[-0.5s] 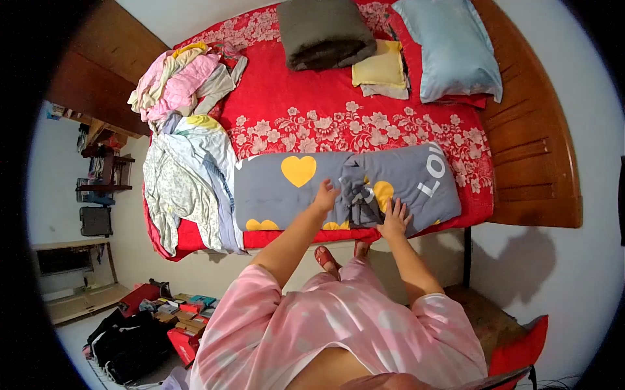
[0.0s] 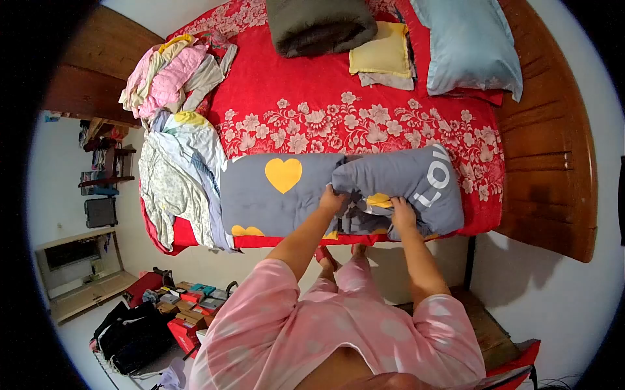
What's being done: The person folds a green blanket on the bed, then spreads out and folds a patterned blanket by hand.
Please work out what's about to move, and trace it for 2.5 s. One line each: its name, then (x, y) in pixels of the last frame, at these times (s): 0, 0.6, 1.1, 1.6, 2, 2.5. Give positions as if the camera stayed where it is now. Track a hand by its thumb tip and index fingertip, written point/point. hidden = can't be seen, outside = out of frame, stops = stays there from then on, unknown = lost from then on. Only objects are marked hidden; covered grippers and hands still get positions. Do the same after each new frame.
grey blanket with yellow hearts: (347, 193) (339, 208) (314, 209) (245, 213) (249, 204) (258, 195)
left hand: (343, 195)/(334, 184) (383, 189)/(402, 195) (346, 191)/(350, 191) (190, 198)/(202, 196) (199, 197)/(192, 189) (226, 199)/(214, 187)
right hand: (396, 212)/(393, 199) (406, 190)/(415, 168) (349, 229)/(346, 222) (293, 206)/(297, 182) (270, 222)/(277, 201) (307, 192)/(330, 173)

